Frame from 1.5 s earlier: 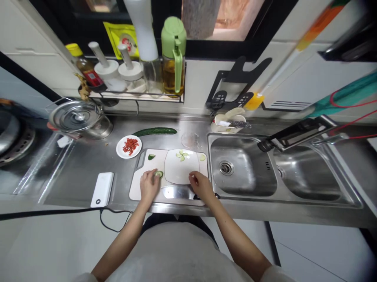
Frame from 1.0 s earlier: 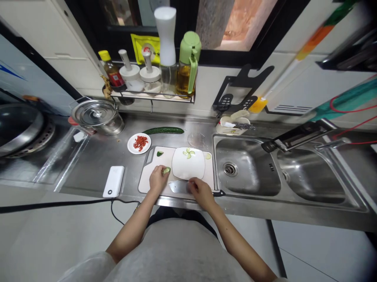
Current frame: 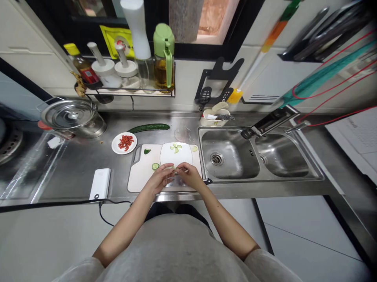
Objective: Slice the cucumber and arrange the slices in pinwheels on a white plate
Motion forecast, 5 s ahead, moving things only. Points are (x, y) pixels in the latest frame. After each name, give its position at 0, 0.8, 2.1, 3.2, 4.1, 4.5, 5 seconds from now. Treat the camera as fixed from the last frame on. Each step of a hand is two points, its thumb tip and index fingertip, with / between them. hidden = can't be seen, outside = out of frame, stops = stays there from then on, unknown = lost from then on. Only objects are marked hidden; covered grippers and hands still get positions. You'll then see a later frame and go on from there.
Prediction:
thin cucumber slice: (175, 171) (186, 160) (188, 154) stops
left hand: (174, 168)/(173, 165) (188, 161)/(184, 158) (185, 153)/(188, 152) (186, 153)/(187, 152) (176, 146)/(177, 145) (151, 166)/(148, 163) (152, 168)/(150, 165)
right hand: (177, 169)/(177, 170) (188, 160)/(189, 161) (191, 155)/(191, 156) (189, 156)/(190, 158) (193, 154)/(193, 156) (198, 152)/(197, 153) (195, 158)/(195, 158)

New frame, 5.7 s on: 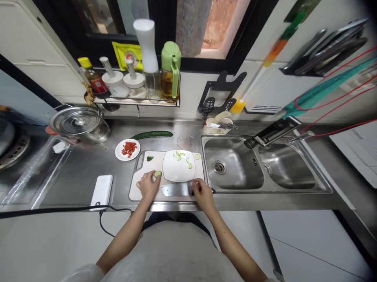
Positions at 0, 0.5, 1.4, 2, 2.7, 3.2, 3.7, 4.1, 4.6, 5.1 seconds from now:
thin cucumber slice: (157, 174) (158, 174) (175, 175) (178, 173) (181, 173) (188, 162) stops
left hand: (158, 175)/(155, 172) (157, 175)/(156, 175) (171, 169)/(172, 173) (177, 174)/(175, 168) (181, 173)/(178, 170) (190, 165)/(186, 164) (189, 164)/(187, 163) stops
right hand: (194, 183)/(192, 184) (186, 181)/(185, 181) (179, 172)/(178, 174) (182, 170)/(182, 172) (184, 171)/(185, 173) (192, 163)/(191, 163) (193, 160)/(191, 160) stops

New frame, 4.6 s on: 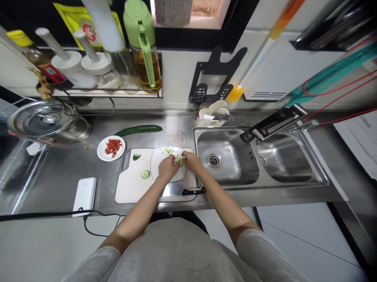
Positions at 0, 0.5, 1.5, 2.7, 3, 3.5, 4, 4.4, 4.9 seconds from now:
right hand: (184, 158)/(182, 156) (184, 158)/(183, 157) (185, 158)/(183, 158) (187, 161)/(183, 159) (187, 160)/(183, 159) (184, 165)/(184, 164) (182, 166)/(182, 165) (183, 160)/(181, 160) (183, 159)/(181, 160)

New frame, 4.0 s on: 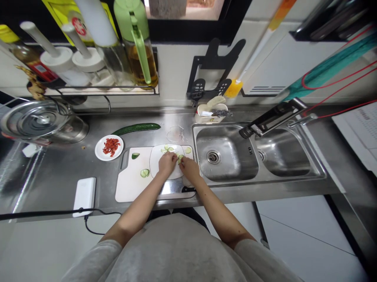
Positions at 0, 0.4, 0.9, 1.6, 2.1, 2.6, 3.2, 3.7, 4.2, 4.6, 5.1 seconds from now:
left hand: (177, 157)/(176, 158) (175, 159)/(174, 156) (178, 161)/(175, 158) (175, 161)/(175, 158) (174, 160)/(176, 157) (170, 161)/(173, 156) (171, 168)/(178, 158) (173, 166)/(179, 159) (173, 166)/(179, 159) (172, 166)/(178, 158) (148, 181)/(150, 174)
right hand: (181, 163)/(182, 162) (182, 157)/(180, 157) (182, 157)/(180, 157) (181, 159)/(180, 160) (182, 161)/(180, 159) (188, 157)/(185, 155) (184, 156)/(187, 156) (184, 157)/(186, 158) (184, 157)/(185, 158) (186, 155)/(186, 156) (199, 151)/(197, 148)

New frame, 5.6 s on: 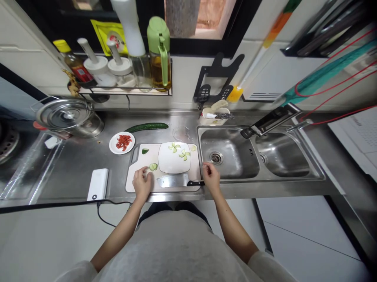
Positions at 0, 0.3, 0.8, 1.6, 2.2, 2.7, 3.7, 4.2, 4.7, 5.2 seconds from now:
thin cucumber slice: (153, 166) (153, 166) (153, 166) (153, 166) (163, 170) (166, 163) (170, 165) (174, 164) stops
left hand: (149, 173)/(147, 167) (151, 170)/(147, 164) (152, 167)/(149, 163) (152, 169)/(151, 168) (160, 167)/(161, 169) (166, 163)/(164, 161) (171, 162)/(168, 156) (175, 164)/(173, 158) (172, 165)/(175, 160) (171, 165)/(175, 161)
right hand: (204, 167)/(202, 164) (203, 167)/(202, 165) (195, 168)/(193, 165) (167, 187)/(163, 186) (166, 169)/(165, 170) (171, 166)/(170, 166) (173, 165)/(173, 168) (176, 167)/(176, 168) stops

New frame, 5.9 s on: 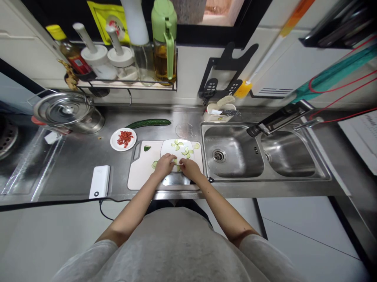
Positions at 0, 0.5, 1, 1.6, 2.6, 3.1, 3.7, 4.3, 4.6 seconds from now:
thin cucumber slice: (154, 164) (154, 164) (154, 164) (155, 164) (163, 170) (169, 171) stops
left hand: (173, 162)/(177, 159) (173, 164)/(177, 161) (170, 162)/(173, 160) (156, 165)/(153, 162) (164, 171)/(161, 169) (168, 170)/(168, 163) (171, 171)/(170, 160) (174, 170)/(171, 159) (174, 169)/(171, 160)
right hand: (181, 165)/(180, 164) (181, 169)/(180, 166) (181, 168)/(180, 165) (185, 166)/(183, 164) (166, 170)/(165, 169) (172, 170)/(172, 172) (172, 172)/(170, 174) (173, 171)/(171, 172) (174, 170)/(172, 171)

